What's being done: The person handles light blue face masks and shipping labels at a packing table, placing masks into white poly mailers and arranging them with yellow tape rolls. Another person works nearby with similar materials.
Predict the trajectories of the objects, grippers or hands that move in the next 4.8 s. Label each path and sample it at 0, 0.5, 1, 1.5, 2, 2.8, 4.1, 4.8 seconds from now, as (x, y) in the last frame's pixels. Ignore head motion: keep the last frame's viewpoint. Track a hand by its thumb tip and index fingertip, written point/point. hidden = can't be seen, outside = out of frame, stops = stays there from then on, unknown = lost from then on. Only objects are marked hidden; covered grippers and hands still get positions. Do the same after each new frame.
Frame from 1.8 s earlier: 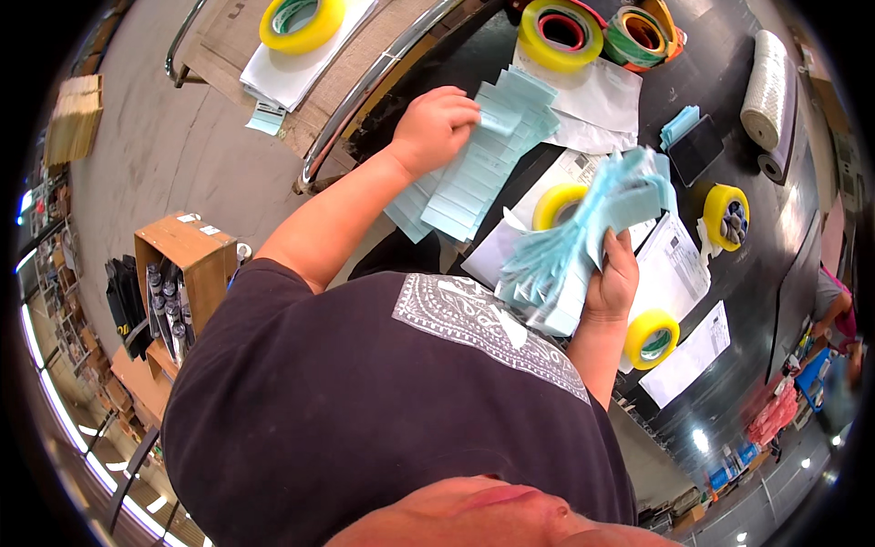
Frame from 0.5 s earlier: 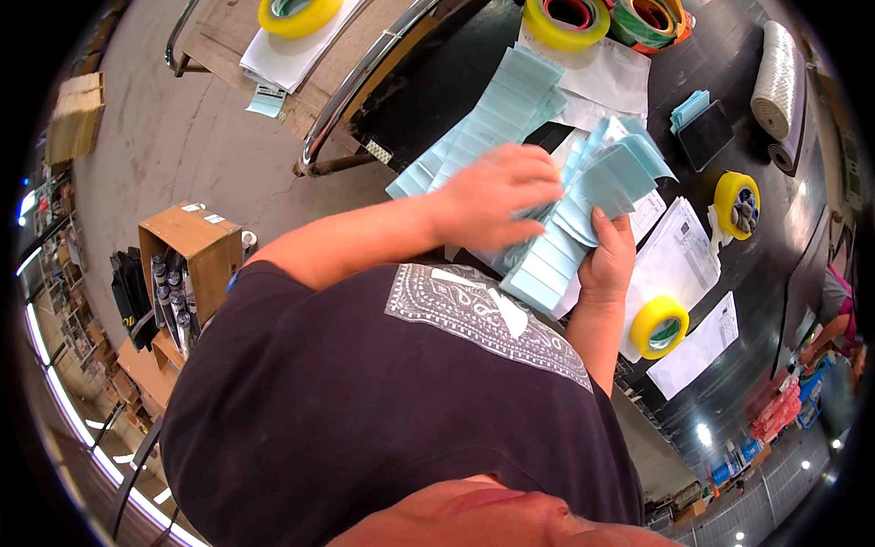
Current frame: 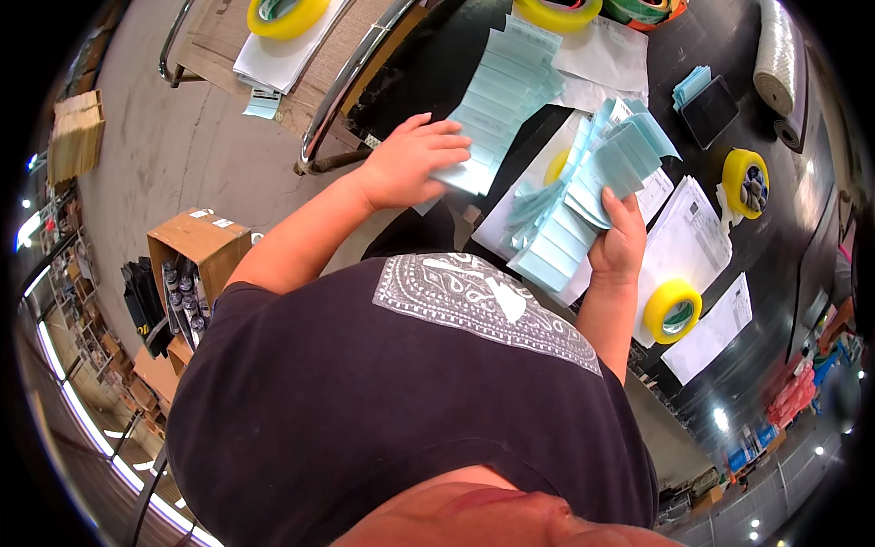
bundle of light blue label strips: (588, 196) (588, 197) (596, 201) (594, 193) (579, 226) (597, 194) stops
light blue label strip: (499, 107) (504, 55) (608, 175) (611, 172) hidden hidden hidden hidden
light blue label strip: hidden hidden (495, 88) (491, 86) (612, 120) (626, 168) hidden hidden
light blue label strip: hidden hidden hidden hidden (494, 77) (502, 86) (616, 167) (617, 173)
short light blue label strip: hidden hidden hidden hidden hidden hidden (506, 103) (443, 93)
left hand: (443, 186)/(465, 154) (515, 160)/(546, 145) (491, 224)/(531, 168) (458, 145)/(468, 133) (549, 189)/(584, 175) (463, 163)/(476, 134) (485, 159)/(488, 109) (428, 82)/(437, 57)
right hand: (609, 189)/(606, 167) (611, 185)/(603, 163) (619, 194)/(617, 169) (618, 195)/(613, 171) (631, 191)/(614, 165) (619, 192)/(615, 170) (619, 199)/(614, 167) (619, 200)/(614, 168)

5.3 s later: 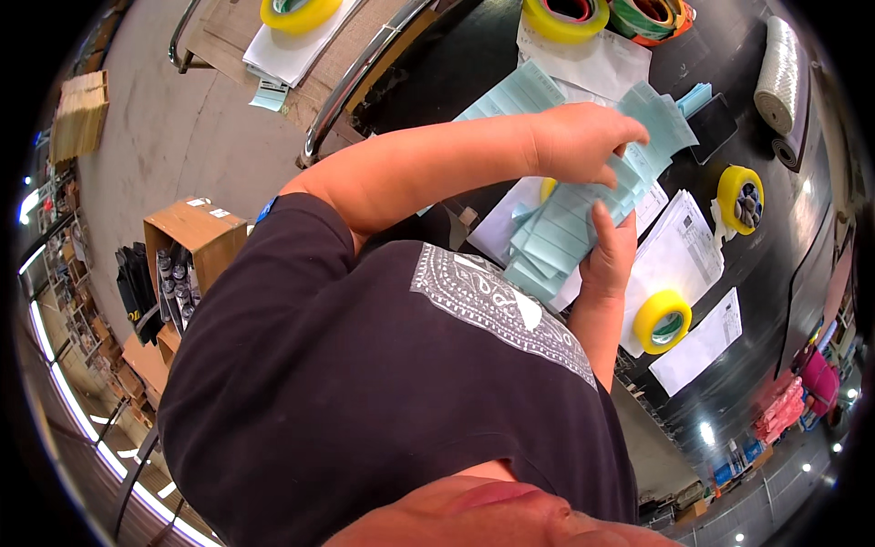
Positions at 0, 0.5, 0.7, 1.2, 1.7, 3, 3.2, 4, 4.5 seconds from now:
bundle of light blue label strips: (581, 208) (595, 188) (605, 188) (597, 188) (597, 190) (597, 188) (568, 236) (639, 223) (666, 226)
light blue label strip: (503, 98) (503, 98) (515, 111) (473, 86) (472, 76) (459, 68) (651, 159) (662, 227) (694, 224)
orange tape dispenser with green tape: (651, 18) (651, 18) (651, 18) (651, 18) (651, 18) (651, 18) (651, 18) (651, 18) outside
left hand: (610, 179)/(636, 143) (468, 165)/(478, 109) (459, 147)/(468, 101) (434, 108)/(452, 88) (430, 105)/(436, 80) (437, 77)/(450, 20) (563, 176)/(615, 126) (605, 96)/(615, 38) (650, 4)/(687, 7)
right hand: (602, 204)/(604, 178) (603, 204)/(607, 179) (593, 204)/(602, 177) (592, 206)/(604, 181) (595, 205)/(607, 179) (601, 206)/(606, 176) (602, 201)/(608, 170) (636, 226)/(650, 201) (670, 229)/(679, 209)

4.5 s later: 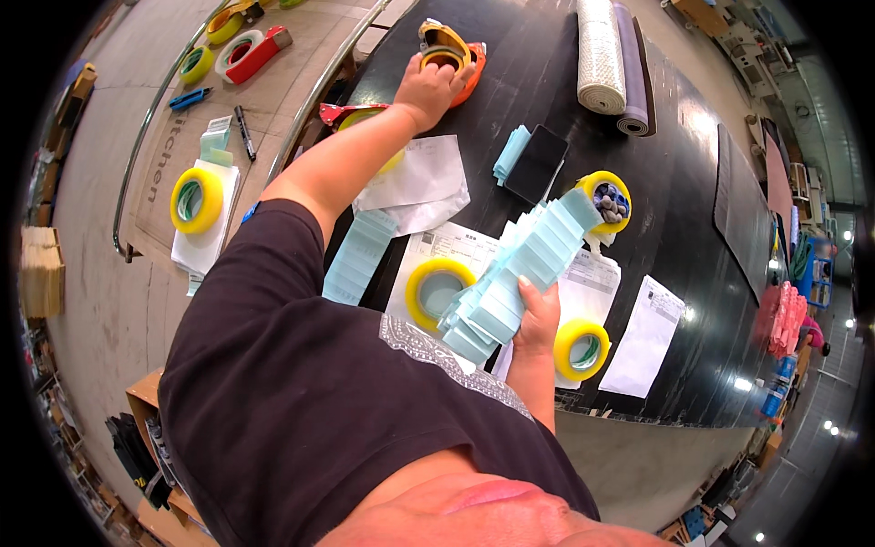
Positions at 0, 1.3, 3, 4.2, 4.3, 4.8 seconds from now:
bundle of light blue label strips: (520, 278) (487, 117) (460, 140) stops
light blue label strip: hidden hidden (358, 249) (342, 289) (345, 291) (306, 244)
orange tape dispenser with green tape: (448, 66) (450, 40) stops
thin yellow-green tape roll: (195, 64) (199, 63) (479, 106) stops
left hand: (443, 85)/(473, 65) (199, 72)/(200, 63) (350, 273)/(333, 235) (327, 303)/(313, 257) (328, 299)/(318, 258) (290, 269)/(296, 254)
right hand: (523, 278)/(532, 253) (492, 125)/(498, 112) (457, 284)/(468, 264) (394, 306)/(388, 300) (396, 303)/(393, 297) (372, 242)/(354, 219)

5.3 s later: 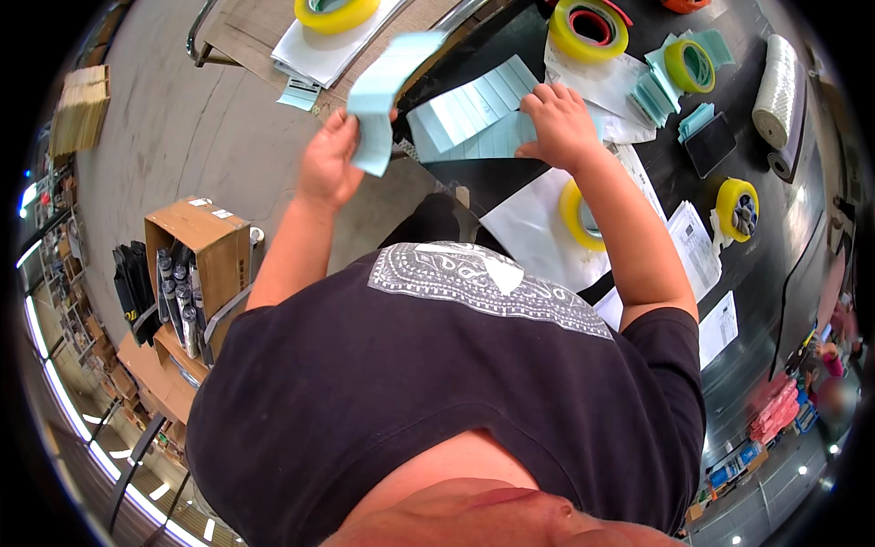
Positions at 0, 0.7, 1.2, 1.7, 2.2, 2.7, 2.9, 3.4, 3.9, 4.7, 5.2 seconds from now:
light blue label strip: (383, 89) (431, 131) (440, 100) (684, 132) (738, 148) (720, 129) (709, 130) (693, 116) (675, 91) (655, 19) (653, 27)
long light blue label strip: (485, 134) (540, 136) (535, 122) (701, 301) (707, 264) (718, 265) (728, 273) stops
left hand: (354, 116)/(374, 99) (406, 157)/(418, 152) (398, 111)/(413, 103) (665, 116)/(672, 114) (733, 148)/(732, 121) (698, 130)/(708, 94) (685, 134)/(691, 95) (667, 125)/(666, 82) (652, 103)/(646, 60) (626, 34)/outside (625, 38)/(613, 2)
right hand: (530, 148)/(523, 106) (492, 151)/(491, 109) (534, 124)/(525, 103) (716, 312)/(720, 291) (722, 273)/(726, 268) (728, 273)/(744, 269) (738, 263)/(752, 258) (691, 149)/(714, 147) (674, 135)/(720, 148) (681, 142)/(721, 153) (692, 139)/(729, 158)

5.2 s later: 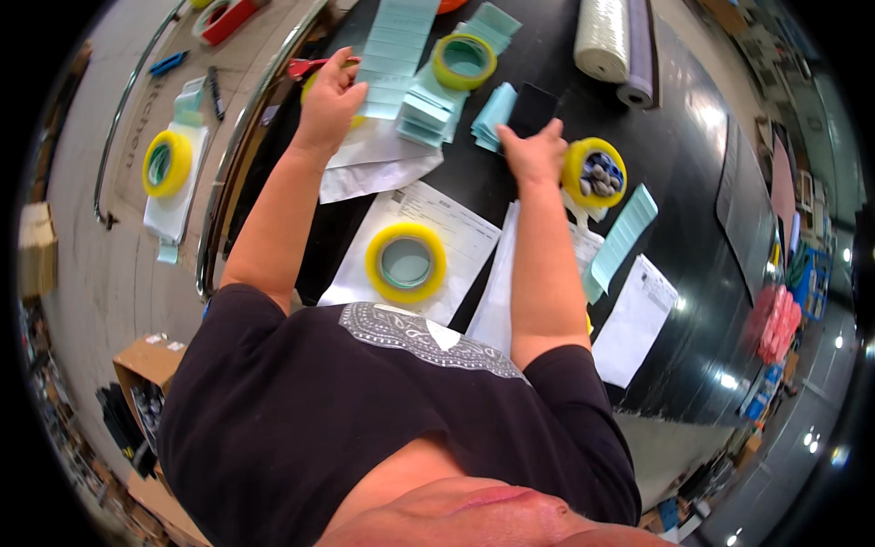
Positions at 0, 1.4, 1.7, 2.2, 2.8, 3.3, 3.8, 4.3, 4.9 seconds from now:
light blue label strip: (394, 52) (446, 47) (440, 53) (453, 70) (459, 70) (460, 67) hidden hidden hidden
thin yellow-green tape roll: (463, 60) (563, 74) stops
black phone with blue labels: (521, 115) (520, 127) (518, 120) (510, 115) (513, 115) (531, 139) (490, 45) (474, 58) (463, 64)
left hand: (365, 85)/(352, 54) (420, 53)/(413, 33) (419, 57)/(417, 33) (425, 80)/(424, 51) (429, 89)/(437, 53) (427, 90)/(439, 57) (429, 98)/(440, 72) (427, 99)/(416, 60) (414, 85)/(415, 47)
right hand: (503, 131)/(562, 125) (554, 84)/(564, 78) (506, 125)/(560, 111) (502, 118)/(547, 137) (507, 116)/(519, 127) (536, 140)/(539, 127) (492, 42)/(501, 40) (470, 59)/(488, 58) (498, 137)/(519, 115)

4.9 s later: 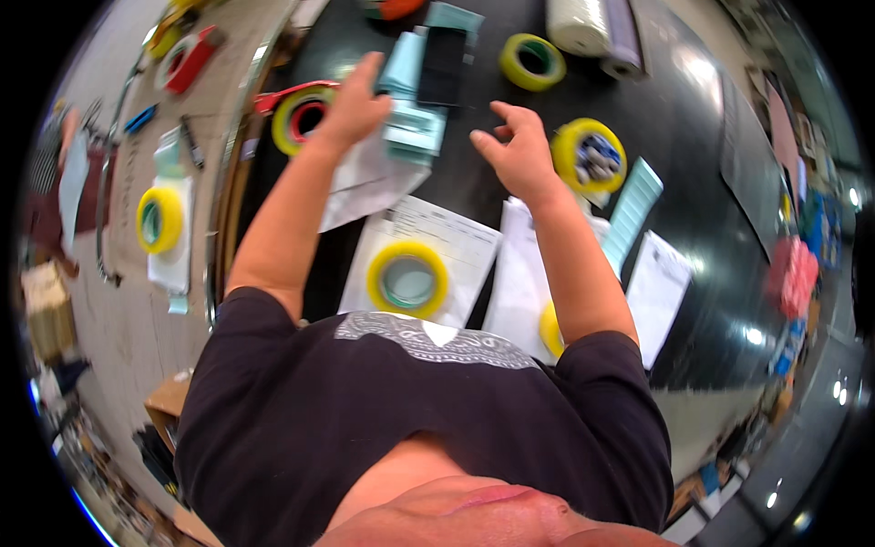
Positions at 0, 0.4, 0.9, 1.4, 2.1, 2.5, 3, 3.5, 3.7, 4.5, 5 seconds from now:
long light blue label strip: (629, 216) (629, 216) (629, 216) (629, 216) (629, 216) (607, 210) (573, 159) (585, 168) (583, 158) (585, 187) (585, 187)
yellow tape roll stuffed with gloves: (591, 156) (591, 156) (583, 149) (539, 123) (511, 127) stops
stack of barcode shipping labels: hidden hidden (608, 181) (608, 181) (643, 171) (674, 233) (622, 187) (599, 141) (587, 149) (594, 158) (594, 158)
left hand: (386, 95)/(380, 54) (519, 128)/(542, 90) (543, 163)/(565, 138) (505, 151)/(524, 120) (556, 181)/(577, 142) (622, 170)/(633, 135) (579, 108)/(604, 96) (594, 156)/(602, 134) (611, 210)/(617, 181) (555, 393)/(561, 373) (500, 293)/(486, 267)
right hand: (483, 135)/(502, 108) (638, 217)/(647, 217) (622, 199)/(640, 196) (606, 171)/(633, 146) (651, 170)/(649, 153) (685, 232)/(684, 215) (631, 181)/(621, 157) (605, 139)/(610, 118) (603, 139)/(611, 124) (621, 303)/(634, 284) (580, 321)/(605, 298)

